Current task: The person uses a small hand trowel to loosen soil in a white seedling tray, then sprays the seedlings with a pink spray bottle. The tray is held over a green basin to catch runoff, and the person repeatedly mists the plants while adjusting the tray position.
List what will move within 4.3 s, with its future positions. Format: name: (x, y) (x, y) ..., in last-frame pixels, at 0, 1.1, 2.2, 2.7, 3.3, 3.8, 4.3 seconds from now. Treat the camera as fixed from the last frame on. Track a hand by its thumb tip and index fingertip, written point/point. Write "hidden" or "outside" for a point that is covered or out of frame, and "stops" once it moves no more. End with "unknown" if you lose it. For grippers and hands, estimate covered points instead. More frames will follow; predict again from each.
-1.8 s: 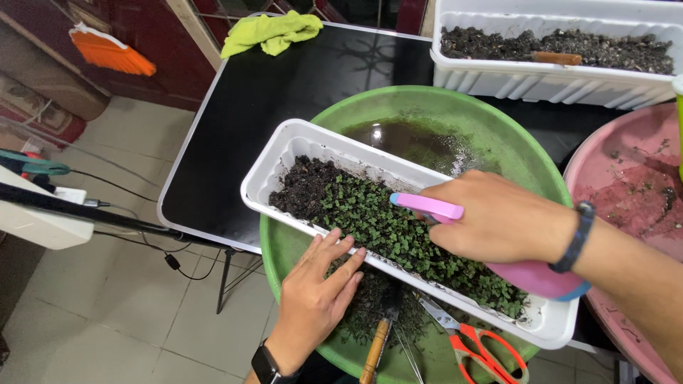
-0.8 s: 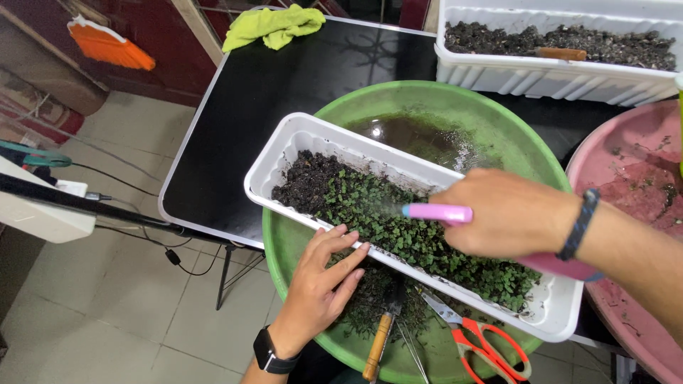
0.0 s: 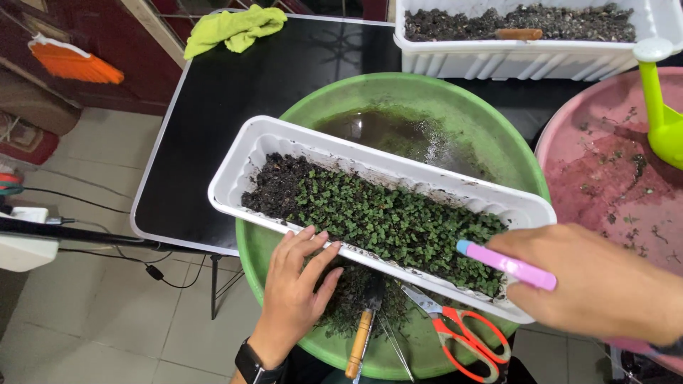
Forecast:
pink spray bottle: (566, 299) (628, 356) (630, 366) (608, 383) (675, 344) (670, 331) (673, 301)
white tray with green seedlings: (379, 219) (377, 209) (378, 208) (383, 209) stops
left hand: (340, 269)/(336, 245) (365, 197)/(354, 150) (364, 191)/(346, 147) (362, 189)/(345, 146) stops
right hand: (519, 285)/(524, 281) (579, 341)/(592, 334) (582, 343)/(569, 328) (575, 365)/(563, 355) (560, 335)/(583, 342) (559, 315)/(574, 318) (554, 269)/(582, 287)

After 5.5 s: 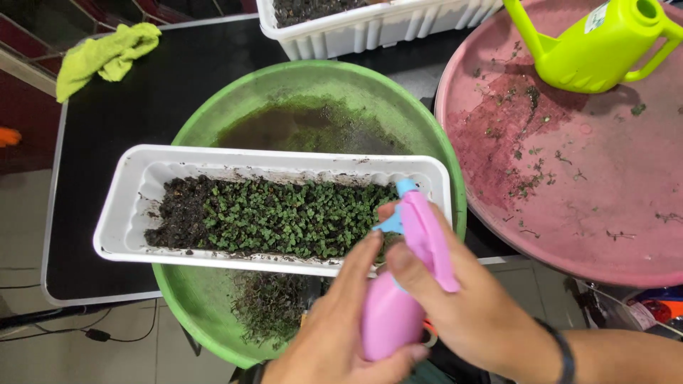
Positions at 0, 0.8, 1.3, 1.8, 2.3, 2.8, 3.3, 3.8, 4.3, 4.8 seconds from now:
pink spray bottle: (401, 286) (276, 320) (198, 237) (203, 231) (218, 226) (223, 222) (244, 216) (262, 241) (370, 259) (507, 354)
left hand: (419, 356)/(373, 238) (261, 338)/(300, 266) (258, 252)/(274, 252) (261, 242)/(266, 237) (264, 241)/(276, 237) (263, 234)/(289, 230) (293, 235)/(315, 223) (313, 239)/(325, 173) (419, 251)/(417, 202) (285, 301)/(281, 276)
right hand: (394, 250)/(375, 214) (409, 257)/(393, 226) (435, 209)/(439, 174) (437, 208)/(447, 169) (438, 208)/(447, 169) (438, 208)/(447, 168) (439, 207)/(444, 168) (433, 224)/(458, 175) (333, 294)/(388, 227) (497, 371)/(452, 356)

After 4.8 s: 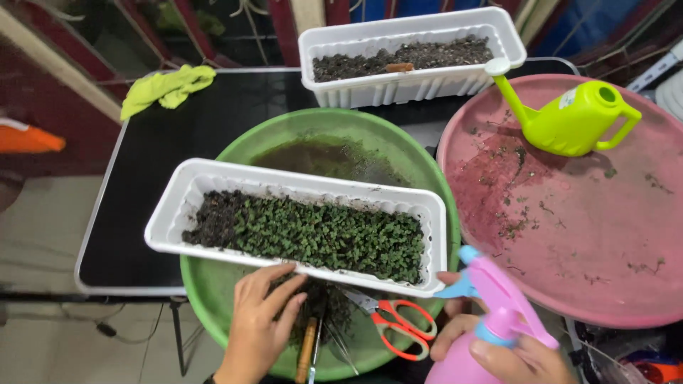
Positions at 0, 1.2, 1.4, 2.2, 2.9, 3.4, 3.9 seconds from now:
pink spray bottle: (486, 341) (428, 329) (426, 317) (418, 285) (391, 334) (349, 352) (376, 343)
white tray with green seedlings: (301, 227) (302, 222) (301, 217) (304, 196) (304, 212) stops
left hand: (303, 297)/(303, 275) (277, 254)/(275, 261) (278, 252)/(276, 259) (293, 240)/(287, 246) (295, 255)/(293, 257) (295, 258)/(295, 262) (296, 260)/(298, 261)
right hand: (476, 350)/(442, 346) (413, 310)/(409, 261) (416, 297)/(412, 248) (404, 264)/(395, 256) (370, 315)/(363, 271) (332, 337)/(319, 294) (359, 320)/(348, 270)

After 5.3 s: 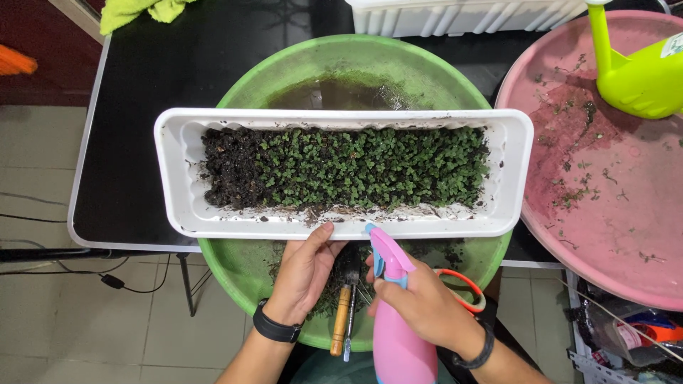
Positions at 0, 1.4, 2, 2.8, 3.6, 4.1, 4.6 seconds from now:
pink spray bottle: (398, 315) (482, 214) (506, 282) (477, 304) (482, 343) (475, 342) (468, 342)
white tray with green seedlings: (344, 173) (338, 172) (348, 159) (350, 149) (361, 151) stops
left hand: (331, 224)/(338, 221) (329, 225)/(337, 221) (327, 208)/(332, 211) (321, 186)/(321, 192) (420, 263)/(422, 261) (417, 265)/(414, 261) (409, 257)/(412, 264)
right hand: (378, 285)/(367, 269) (460, 172)/(442, 160) (483, 245)/(478, 182) (455, 277)/(432, 279) (453, 329)/(419, 311) (441, 328)/(434, 343) (436, 328)/(417, 311)

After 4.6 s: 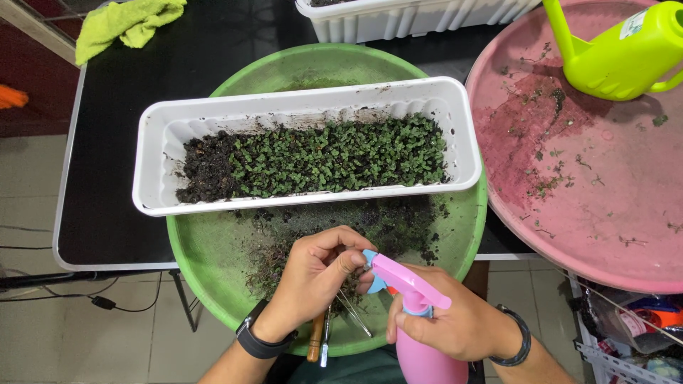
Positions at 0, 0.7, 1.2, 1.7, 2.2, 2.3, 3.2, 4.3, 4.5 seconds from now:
pink spray bottle: (425, 331) (425, 267) (442, 246) (437, 245) (427, 242) (422, 239) (392, 174) (359, 175) (375, 173)
white tray with green seedlings: (307, 150) (307, 146) (306, 157) (306, 161) (303, 164) (303, 163) (297, 168) stops
left hand: (365, 250)/(370, 257) (306, 209)/(322, 188) (310, 232)/(323, 207) (314, 236)/(327, 215) (313, 237)/(328, 217) (312, 236)/(328, 217) (309, 235)/(323, 220) (309, 238)/(321, 221) (304, 239)/(321, 222)
right hand: (392, 318)/(377, 304) (415, 241)/(406, 202) (424, 210)/(430, 154) (416, 208)/(409, 184) (403, 214)/(387, 186) (393, 219)/(386, 192) (346, 161)/(344, 158) (310, 181)/(312, 157) (323, 174)/(326, 155)

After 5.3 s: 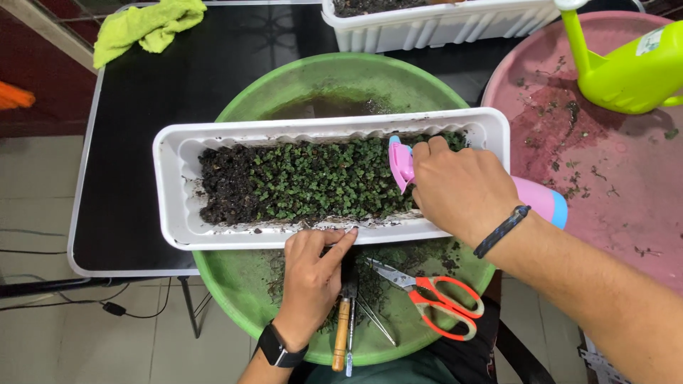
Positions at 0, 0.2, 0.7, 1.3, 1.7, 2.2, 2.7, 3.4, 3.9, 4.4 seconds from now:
pink spray bottle: (486, 192) (491, 197) (506, 313) (477, 312) (466, 314) (458, 312) (418, 314) (397, 311) (370, 313) (357, 312)
left hand: (337, 248)/(353, 229) (335, 247)/(354, 227) (338, 246)/(354, 228) (341, 248)/(355, 228) (340, 246)/(356, 229) (344, 248)/(334, 234) (313, 248)/(330, 233) (311, 251)/(301, 240) (291, 249)/(286, 242) (289, 249)/(280, 242)
right hand: (427, 178)/(431, 163) (433, 190)/(447, 171) (468, 286)/(453, 284) (441, 268)/(430, 268) (432, 271)/(418, 256) (426, 271)/(404, 264) (388, 274)/(375, 257) (366, 277)/(351, 260) (339, 279)/(326, 266) (327, 278)/(323, 281)

